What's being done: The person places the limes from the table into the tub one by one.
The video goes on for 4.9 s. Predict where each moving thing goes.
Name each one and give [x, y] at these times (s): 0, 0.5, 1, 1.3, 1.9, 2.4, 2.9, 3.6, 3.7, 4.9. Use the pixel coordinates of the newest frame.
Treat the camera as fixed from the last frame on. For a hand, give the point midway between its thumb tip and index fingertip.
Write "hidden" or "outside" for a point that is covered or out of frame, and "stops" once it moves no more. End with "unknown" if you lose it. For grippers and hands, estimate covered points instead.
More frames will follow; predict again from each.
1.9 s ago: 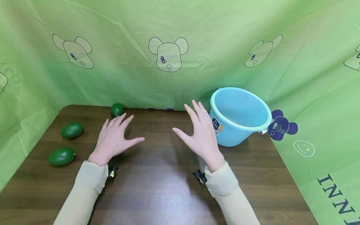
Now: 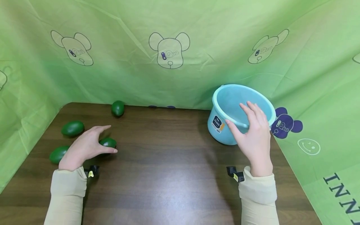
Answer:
light blue plastic tub: [241, 114] [241, 114] [241, 114] [240, 113] [226, 111] [211, 115] [195, 125] [173, 140] [171, 142] [164, 149]
green lime: [107, 146] [107, 146] [106, 144] [107, 138] [106, 134] [106, 133] [106, 133] [106, 132] stops
left hand: [123, 137] [120, 142] [121, 144] [122, 139] [122, 134] [121, 132] [121, 132] [121, 131] stops
right hand: [243, 114] [240, 119] [239, 121] [238, 120] [225, 127] [215, 136] [202, 153] [186, 171] [185, 173] [185, 168]

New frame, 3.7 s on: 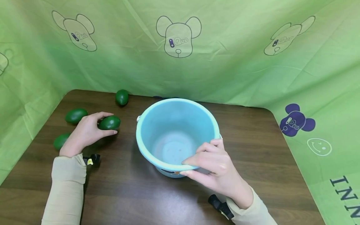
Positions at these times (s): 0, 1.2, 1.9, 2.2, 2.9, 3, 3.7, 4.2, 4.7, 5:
light blue plastic tub: [178, 137] [170, 144] stops
green lime: [109, 123] [109, 121] [108, 119] [108, 117] [108, 112] [108, 112] [111, 112] [113, 113] [117, 114] [119, 115]
left hand: [125, 123] [123, 120] [122, 117] [122, 115] [120, 110] [121, 110] [124, 111] [127, 113] [130, 115] [134, 116]
right hand: [192, 171] [192, 167] [203, 147] stops

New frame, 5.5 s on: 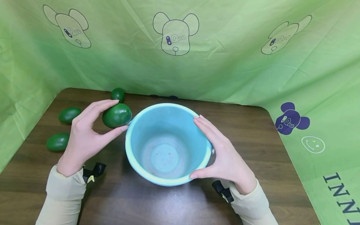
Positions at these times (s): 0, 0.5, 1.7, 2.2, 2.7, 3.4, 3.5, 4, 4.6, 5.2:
green lime: [117, 116] [114, 115] [121, 118] [123, 122] [127, 125] [135, 131] [136, 132] [139, 135] [145, 141] [150, 147]
left hand: [131, 115] [129, 114] [133, 119] [135, 123] [139, 126] [147, 133] [148, 134] [152, 137] [159, 143] [164, 149]

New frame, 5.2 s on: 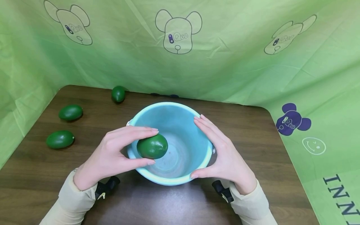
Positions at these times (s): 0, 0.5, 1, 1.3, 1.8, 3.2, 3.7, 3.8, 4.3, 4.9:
green lime: [152, 146] [153, 147] [174, 143] stops
left hand: [166, 149] [167, 150] [166, 151] [166, 149] [163, 145] [138, 117] [131, 113] [130, 112] [131, 106] [128, 91]

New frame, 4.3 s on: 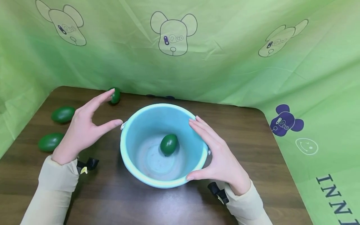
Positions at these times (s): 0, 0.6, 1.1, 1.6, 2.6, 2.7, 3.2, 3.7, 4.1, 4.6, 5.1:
left hand: [126, 108] [123, 93] [123, 90] [122, 90] [129, 94] [129, 95] [128, 96] [128, 95] [128, 95] [129, 93] [131, 94]

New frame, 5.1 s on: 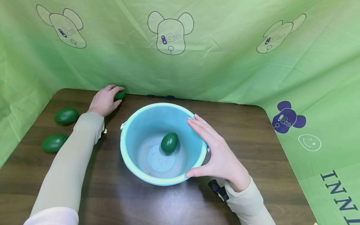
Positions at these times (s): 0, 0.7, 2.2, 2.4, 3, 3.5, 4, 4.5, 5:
green lime: [119, 94] hidden [119, 92] [119, 91] [117, 89] [115, 85] [111, 81] stops

